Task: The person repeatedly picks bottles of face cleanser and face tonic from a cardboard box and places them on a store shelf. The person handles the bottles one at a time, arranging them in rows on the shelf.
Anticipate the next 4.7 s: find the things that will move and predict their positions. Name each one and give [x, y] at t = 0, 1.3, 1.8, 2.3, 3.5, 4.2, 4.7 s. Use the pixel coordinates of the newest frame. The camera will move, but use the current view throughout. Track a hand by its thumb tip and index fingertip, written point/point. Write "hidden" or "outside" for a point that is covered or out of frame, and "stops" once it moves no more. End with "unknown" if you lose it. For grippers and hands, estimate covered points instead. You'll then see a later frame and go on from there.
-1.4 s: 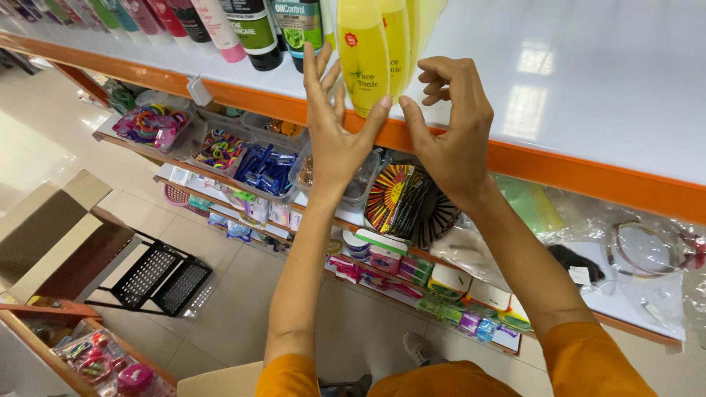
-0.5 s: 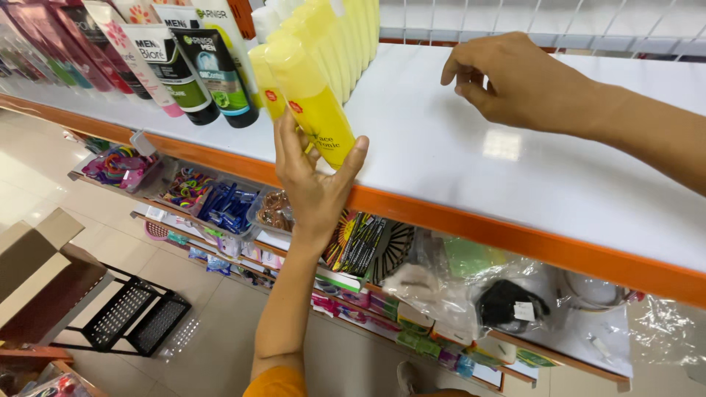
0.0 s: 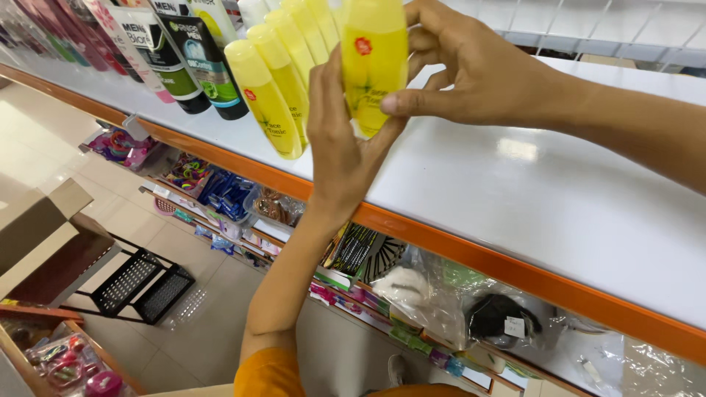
yellow face tonic bottle: [374, 64] [366, 85] stops
left hand: [405, 101]/[343, 44] [255, 97]/[186, 47] outside [296, 108]/[161, 27] [301, 130]/[251, 86] stops
right hand: [387, 96]/[372, 33] [409, 1]/outside outside outside [372, 7]/outside [376, 39]/[356, 4] [378, 40]/[355, 5]

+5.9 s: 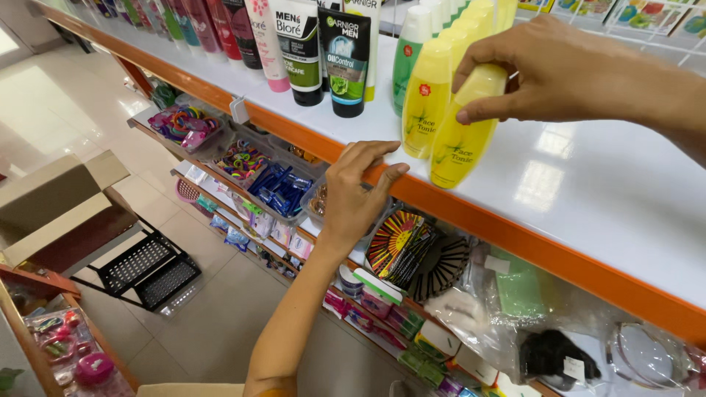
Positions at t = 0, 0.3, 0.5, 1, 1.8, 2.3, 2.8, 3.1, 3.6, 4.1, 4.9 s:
yellow face tonic bottle: [468, 127] [422, 117] [417, 114] [420, 114] [420, 112] [412, 114] [409, 127] [482, 113] [526, 108] [546, 52] [533, 25]
left hand: [407, 164]/[399, 147] [411, 174]/[393, 138] [406, 164]/[392, 133] [409, 165]/[396, 134] [422, 170]/[402, 135] [415, 178]/[367, 122] [415, 155]/[396, 125] [464, 151]/[440, 108] [514, 162]/[503, 138] [503, 164]/[493, 146] [515, 163]/[502, 147]
right hand: [468, 116]/[464, 93] [415, 108]/[420, 75] [406, 104]/[407, 69] [407, 98]/[410, 56] [413, 88]/[416, 61] [412, 61]/[487, 69] [389, 82]/[455, 87] [476, 104]/[469, 72] [525, 114]/[531, 69] [538, 53]/[556, 41] [527, 34]/[533, 11]

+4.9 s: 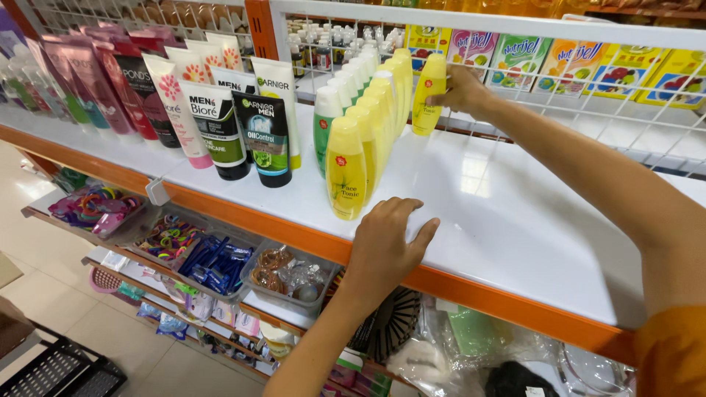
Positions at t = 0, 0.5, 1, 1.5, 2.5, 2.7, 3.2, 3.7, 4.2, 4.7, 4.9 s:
left hand: [435, 221]/[421, 205] [449, 213]/[433, 201] [446, 212]/[428, 201] [442, 212]/[426, 200] outside outside outside outside outside outside outside
right hand: [425, 102]/[426, 84] [422, 108]/[424, 85] [419, 115]/[423, 94] [419, 125]/[419, 113] [296, 376]/[296, 355] outside outside outside outside outside outside

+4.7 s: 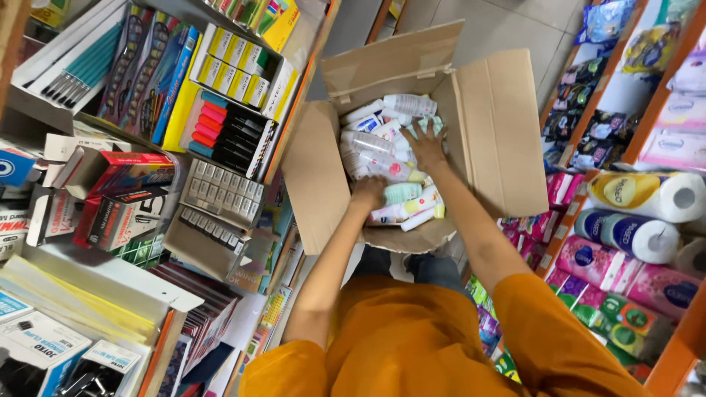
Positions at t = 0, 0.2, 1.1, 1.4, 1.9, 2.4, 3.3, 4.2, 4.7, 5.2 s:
pale yellow bottle with red logo: hidden hidden hidden hidden hidden hidden [425, 122] [399, 113] [389, 121] [373, 105]
white cleanser bottle with yellow cap: hidden hidden hidden hidden hidden hidden hidden hidden [424, 118] [431, 103]
bundle of mint green bottles: [424, 128] [433, 132] [383, 180] stops
left hand: [385, 197]/[387, 185] [388, 180]/[387, 169] [389, 113]/[391, 113] [427, 151]/[419, 135] [378, 125]/[364, 103] [426, 129]/[418, 113] [428, 124]/[431, 112] [388, 110]/[395, 103] [380, 118]/[383, 109] [364, 98]/[361, 95]
right hand: [426, 165]/[403, 129] [420, 164]/[406, 127] [374, 186]/[379, 157] [366, 172]/[377, 157] [422, 155]/[423, 151] [418, 143]/[433, 139] [457, 111]/[467, 87] [412, 164]/[415, 148] [430, 103]/[431, 100] [422, 98]/[427, 91]

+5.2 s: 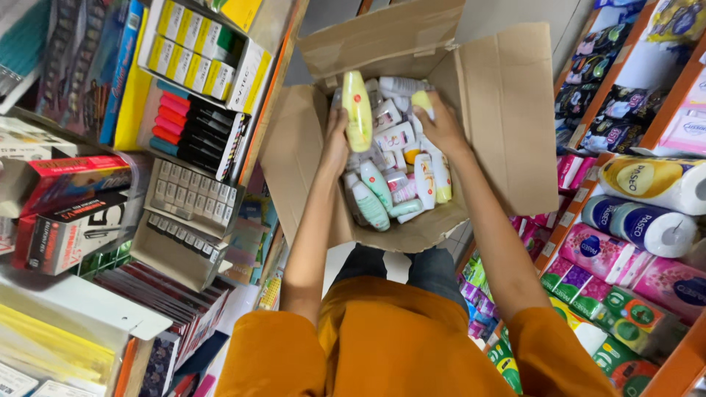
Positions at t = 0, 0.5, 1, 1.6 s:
pale yellow bottle with red logo: [356, 111] [358, 127] [324, 147] [348, 167]
left hand: [345, 105]/[343, 98] [352, 119]/[351, 116] [324, 142]/[317, 134] [358, 167]/[340, 149]
right hand: [413, 106]/[420, 95] [422, 124]/[420, 112] [412, 187]/[405, 176] [404, 212]/[396, 185]

